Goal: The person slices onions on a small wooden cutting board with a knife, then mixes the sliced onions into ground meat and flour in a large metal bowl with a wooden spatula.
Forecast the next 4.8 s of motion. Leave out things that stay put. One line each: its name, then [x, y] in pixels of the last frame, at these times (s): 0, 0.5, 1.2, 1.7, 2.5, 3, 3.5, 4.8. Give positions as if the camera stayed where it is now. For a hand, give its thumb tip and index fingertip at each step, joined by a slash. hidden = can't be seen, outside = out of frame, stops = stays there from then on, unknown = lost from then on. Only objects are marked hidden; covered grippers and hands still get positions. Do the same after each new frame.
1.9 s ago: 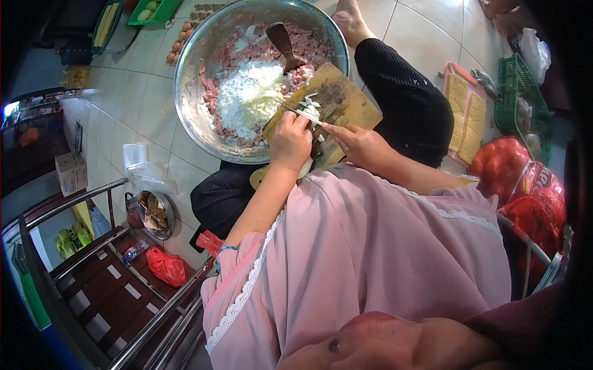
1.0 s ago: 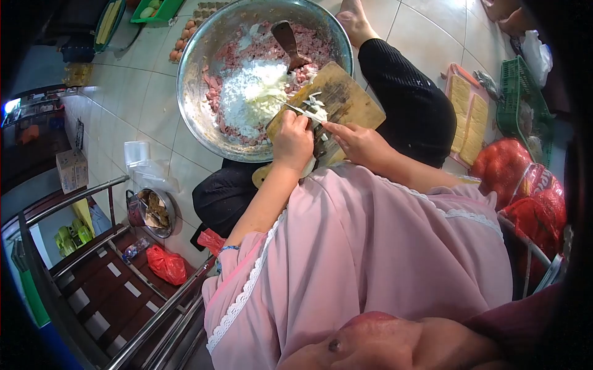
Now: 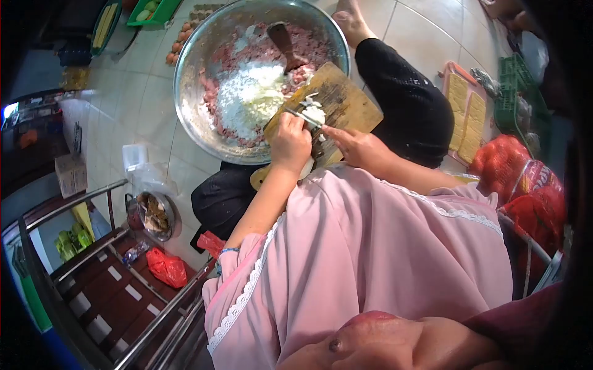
right hand: [341, 150]/[323, 129] [338, 151]/[324, 130] [329, 144]/[312, 124] [338, 144]/[325, 123] [337, 151]/[322, 132] stops

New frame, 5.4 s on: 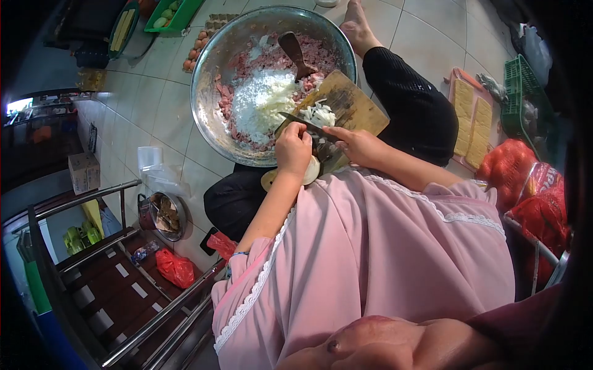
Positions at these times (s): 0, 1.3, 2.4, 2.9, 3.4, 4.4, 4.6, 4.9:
kitchen knife: [308, 125] [325, 126] [310, 133] [309, 137] [311, 131] [337, 140] [326, 98] [336, 120]
chopped onion pieces: [320, 116] [317, 116] [317, 116] [317, 116] [317, 116] [317, 116] [318, 90] [309, 82]
left hand: [306, 133]/[303, 128] [297, 137]/[292, 138] [293, 140]/[288, 140] [292, 139]/[288, 138] [281, 139]/[278, 133] [300, 180]/[304, 159] [304, 184]/[310, 165] [305, 187]/[313, 169]
right hand: [338, 144]/[326, 127] [368, 144]/[351, 129] [348, 155]/[328, 139] [349, 155]/[329, 140] [350, 154]/[328, 135] [369, 132]/[358, 127] [354, 95]/[351, 90] [356, 122]/[353, 117]

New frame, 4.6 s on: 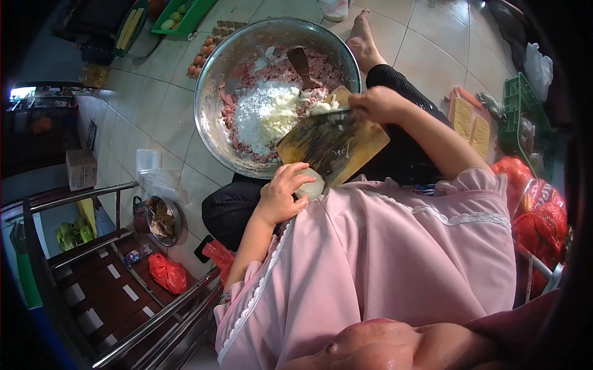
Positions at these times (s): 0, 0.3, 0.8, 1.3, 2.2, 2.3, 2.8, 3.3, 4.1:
kitchen knife: [330, 114] [339, 137] [329, 112] [342, 86] [328, 139] [327, 146] [324, 144] [316, 142] [311, 139]
peeled onion half: [309, 184] [309, 185] [310, 185] [310, 175] [305, 148] [310, 149] [312, 149] stops
chopped onion pieces: [323, 106] [313, 98] stops
left hand: [304, 198]/[312, 180] [306, 201]/[314, 184] [305, 203]/[316, 181] [309, 190]/[312, 167] [309, 157]/[303, 143] [311, 156]/[308, 145] stops
right hand: [358, 112]/[355, 107] [358, 139]/[355, 134] [356, 113]/[354, 108] [368, 88]/[369, 84] [352, 159]/[353, 150] [352, 163]/[354, 156] [345, 161]/[349, 158] [348, 166]/[332, 148] [344, 165]/[329, 146]

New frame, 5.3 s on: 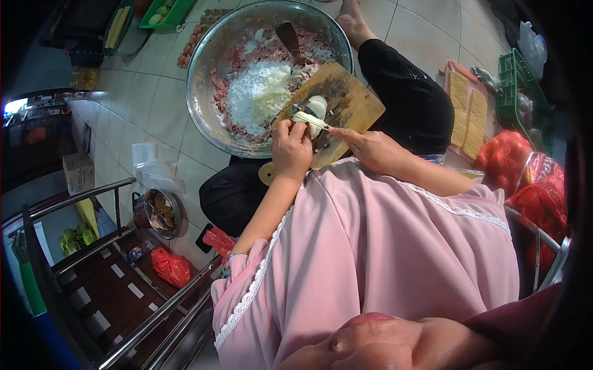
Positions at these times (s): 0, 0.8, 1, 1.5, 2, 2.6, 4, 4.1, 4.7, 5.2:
kitchen knife: [317, 123] [307, 120] [310, 122] [304, 122] [306, 122] [301, 124] [306, 128] [306, 127] [308, 131] [310, 132]
right hand: [350, 146]/[331, 127] [341, 143]/[324, 125] [348, 146]/[329, 129] [340, 142]/[323, 126] [343, 144]/[327, 127] [335, 142]/[321, 128] [341, 146]/[323, 131] [340, 145]/[324, 130] [342, 148]/[322, 133] [346, 149]/[327, 133]

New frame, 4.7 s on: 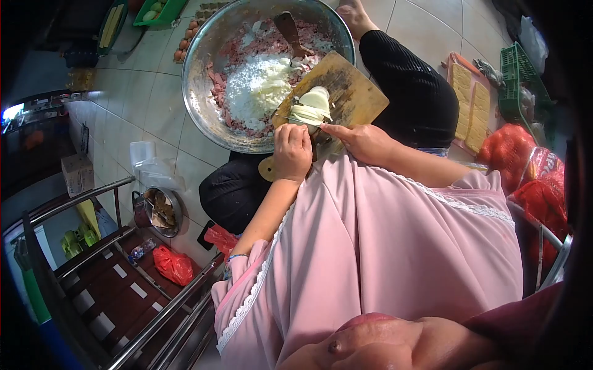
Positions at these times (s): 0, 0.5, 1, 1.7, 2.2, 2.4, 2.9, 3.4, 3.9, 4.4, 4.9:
kitchen knife: [309, 125] [312, 125] [316, 129] [316, 129] [316, 133] [310, 132] [301, 120] [329, 80] [348, 75] [325, 102] [330, 99]
peeled onion half: [309, 113] [309, 113] [309, 113] [310, 114] [310, 115] [308, 116] [308, 113] [310, 112] [316, 114] [305, 128] [306, 125]
left hand: [306, 130]/[303, 131] [307, 131]/[305, 129] [307, 133]/[303, 134] [307, 136]/[305, 134] [308, 137]/[302, 138] [309, 138]/[304, 136] [308, 136]/[304, 131] [322, 150]/[316, 141] [318, 130]/[319, 99] [311, 141]/[300, 116] [316, 136]/[309, 107]
right hand: [345, 142]/[324, 126] [350, 143]/[329, 127] [356, 150]/[332, 131] [350, 146]/[331, 130] [354, 152]/[330, 133] [349, 151]/[326, 133] [342, 138]/[327, 124] [367, 115]/[354, 98] [382, 111]/[370, 95] [365, 129]/[352, 113] [370, 130]/[356, 113]

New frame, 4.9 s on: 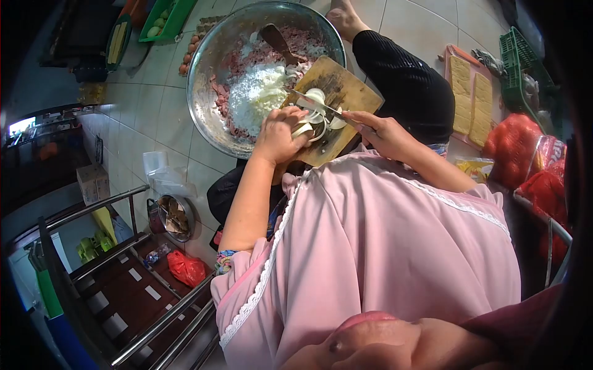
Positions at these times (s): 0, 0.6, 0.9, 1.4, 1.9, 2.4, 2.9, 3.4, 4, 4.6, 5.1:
kitchen knife: [319, 104] [320, 105] [321, 113] [325, 111] [343, 87] [343, 86] [313, 116] [328, 141] [305, 128] [290, 126] [302, 125]
peeled onion half: [301, 129] [299, 132] [299, 135] [298, 136] [299, 136] [301, 137] [289, 135] [287, 135] [289, 129] stops
left hand: [311, 139]/[303, 112] [301, 137]/[294, 124] [289, 125]/[289, 125] [284, 128]/[282, 124] [299, 105]/[298, 103] [308, 125]/[294, 100] [293, 144]/[279, 132] [291, 145]/[278, 132] [295, 136]/[279, 133] [297, 138]/[284, 134] [299, 140]/[283, 130]
right hand: [359, 130]/[345, 115] [357, 128]/[344, 114] [357, 132]/[344, 119] [358, 132]/[347, 118] [372, 113]/[362, 98] [372, 116]/[361, 98] [349, 136]/[337, 124] [375, 151]/[357, 143] [342, 146]/[324, 131] [328, 142]/[305, 128] [338, 142]/[322, 129]

